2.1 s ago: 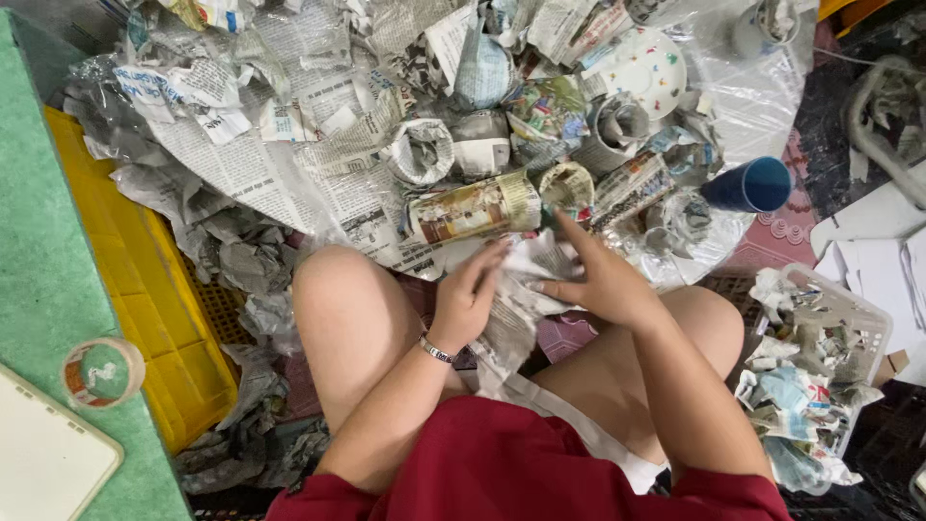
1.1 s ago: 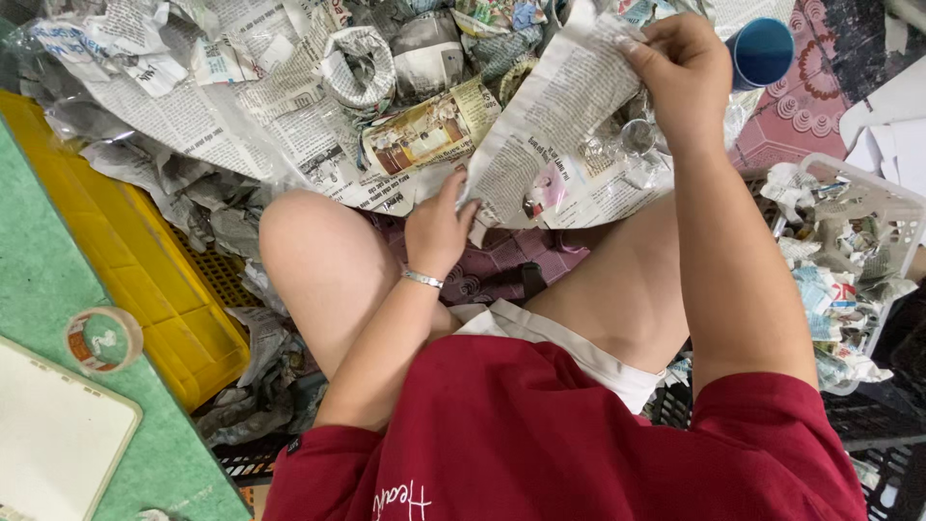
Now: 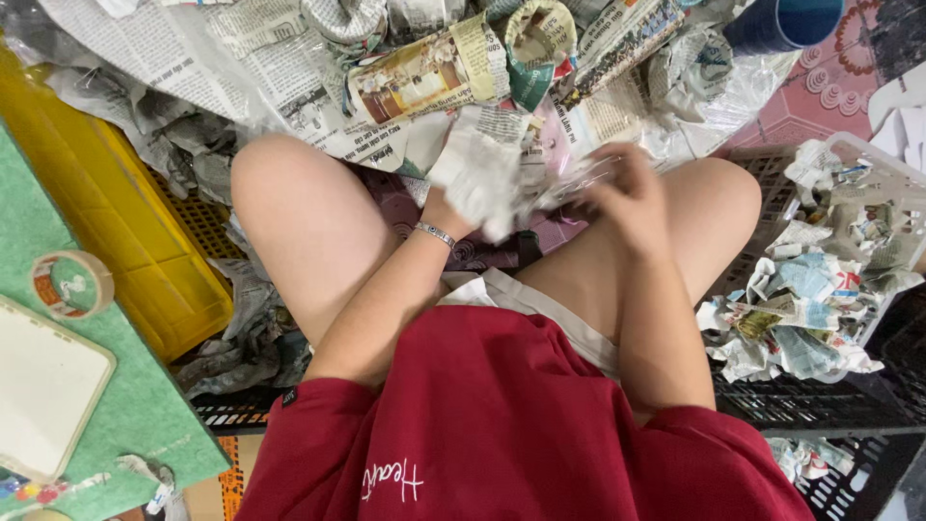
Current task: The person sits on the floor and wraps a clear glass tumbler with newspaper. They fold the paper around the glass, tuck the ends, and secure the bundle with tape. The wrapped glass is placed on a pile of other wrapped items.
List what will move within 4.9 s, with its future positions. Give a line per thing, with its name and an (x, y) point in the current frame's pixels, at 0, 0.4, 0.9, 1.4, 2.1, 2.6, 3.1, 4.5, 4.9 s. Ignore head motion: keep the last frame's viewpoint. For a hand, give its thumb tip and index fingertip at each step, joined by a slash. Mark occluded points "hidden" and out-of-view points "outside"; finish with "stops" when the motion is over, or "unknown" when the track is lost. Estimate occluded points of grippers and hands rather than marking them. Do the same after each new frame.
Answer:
newspaper sheet: (480, 166) (471, 171) (486, 132) (482, 157) (470, 162) (465, 155) (465, 146) (480, 143) (488, 142)
clear glass tumbler: (579, 179) (520, 154) (524, 159) (535, 145) (523, 160) (515, 155) (508, 162) hidden hidden
left hand: (509, 178)/(509, 141) (513, 180)/(509, 139) (499, 199)/(468, 98) (495, 181)/(499, 152) (490, 175)/(491, 145) (475, 170)/(476, 138) (479, 178)/(481, 146) (482, 158)/(482, 140) (490, 194)/(481, 157)
right hand: (586, 183)/(598, 151) (553, 159)/(548, 145) (558, 156)/(551, 140) (535, 159)/(543, 124) (527, 188)/(547, 130) (527, 174)/(530, 129) (528, 178)/(522, 142) (517, 187)/(510, 148) (520, 175)/(519, 144)

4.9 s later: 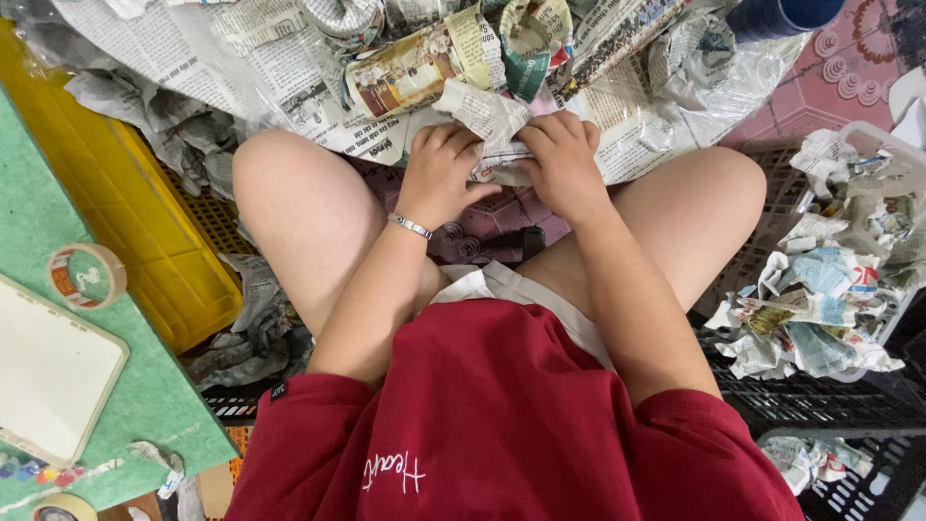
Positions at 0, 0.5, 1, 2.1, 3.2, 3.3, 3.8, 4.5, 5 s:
newspaper sheet: (489, 133) (498, 131) (502, 136) (505, 134) (499, 139) (498, 136) (495, 148) (498, 166) (503, 191)
left hand: (492, 186)/(482, 149) (484, 170)/(476, 155) (483, 178)/(483, 142) (481, 171)/(490, 143) (487, 173)/(487, 129) (486, 171)/(485, 127) (484, 173)/(479, 129) (476, 175)/(486, 143) (487, 195)/(494, 164)
right hand: (522, 166)/(520, 134) (527, 179)/(529, 138) (527, 158)/(529, 128) (522, 169)/(532, 127) (526, 169)/(524, 127) (524, 165)/(523, 123) (517, 162)/(521, 133) (523, 154)/(527, 165) (529, 163)/(520, 195)

